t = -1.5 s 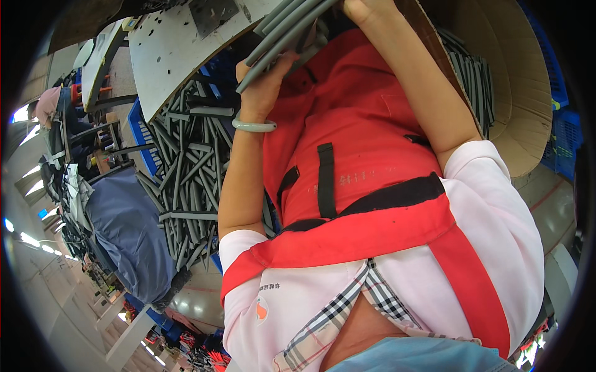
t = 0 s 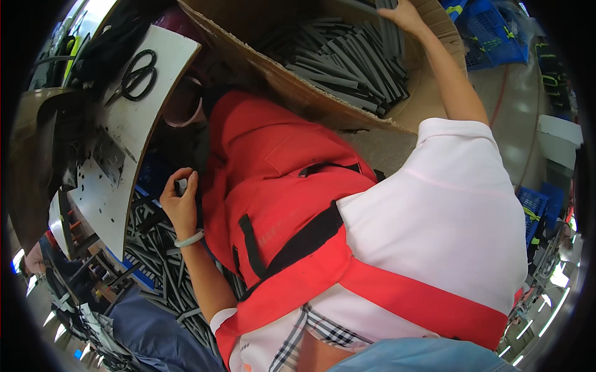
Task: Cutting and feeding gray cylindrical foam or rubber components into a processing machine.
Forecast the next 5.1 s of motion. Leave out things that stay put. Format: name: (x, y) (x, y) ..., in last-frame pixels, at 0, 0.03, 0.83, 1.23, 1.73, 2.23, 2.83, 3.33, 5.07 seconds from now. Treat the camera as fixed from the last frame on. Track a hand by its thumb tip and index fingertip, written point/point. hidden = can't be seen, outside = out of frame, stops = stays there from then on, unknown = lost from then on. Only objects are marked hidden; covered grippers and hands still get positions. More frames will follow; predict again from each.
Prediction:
bunch of gray foam tubes: (388, 23) (392, 17) (378, 51) hidden hidden hidden hidden hidden hidden
long gray foam tube: (181, 186) (184, 182) (210, 203) (204, 155) (207, 197) (144, 194) (97, 160) (86, 129) (101, 128)
left hand: (194, 173)/(190, 170) (196, 173)/(191, 170) (218, 201)/(210, 191) (195, 218)/(193, 209) (200, 197)/(204, 188) (136, 214)/(140, 208) (92, 180)/(96, 173) (80, 183)/(86, 180) (93, 187)/(99, 177)
right hand: (377, 5)/outside (380, 11)/(384, 1) (258, 137)/(235, 121) (201, 153)/(201, 157) (220, 190)/(179, 192) (156, 160)/(138, 158) (105, 137)/(87, 135) (107, 117)/(94, 111) (108, 139)/(89, 129)

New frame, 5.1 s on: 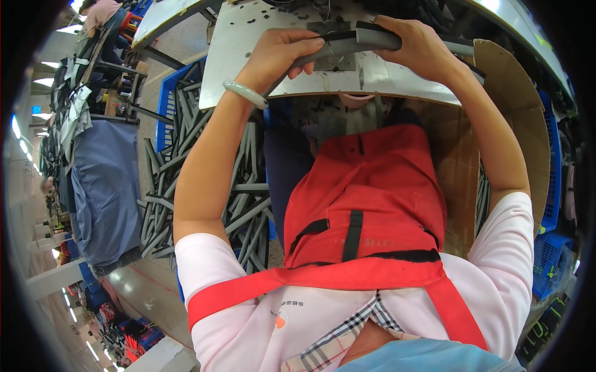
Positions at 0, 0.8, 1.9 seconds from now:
long gray foam tube: (386, 37) (411, 26) hidden
long gray foam tube: (335, 45) (271, 59) (376, 26)
left hand: (323, 42)/(324, 43) (292, 13)/(299, 28) (316, 44)/(315, 42)
right hand: (380, 49)/(375, 19) (436, 48)/(411, 21) (382, 53)/(387, 19)

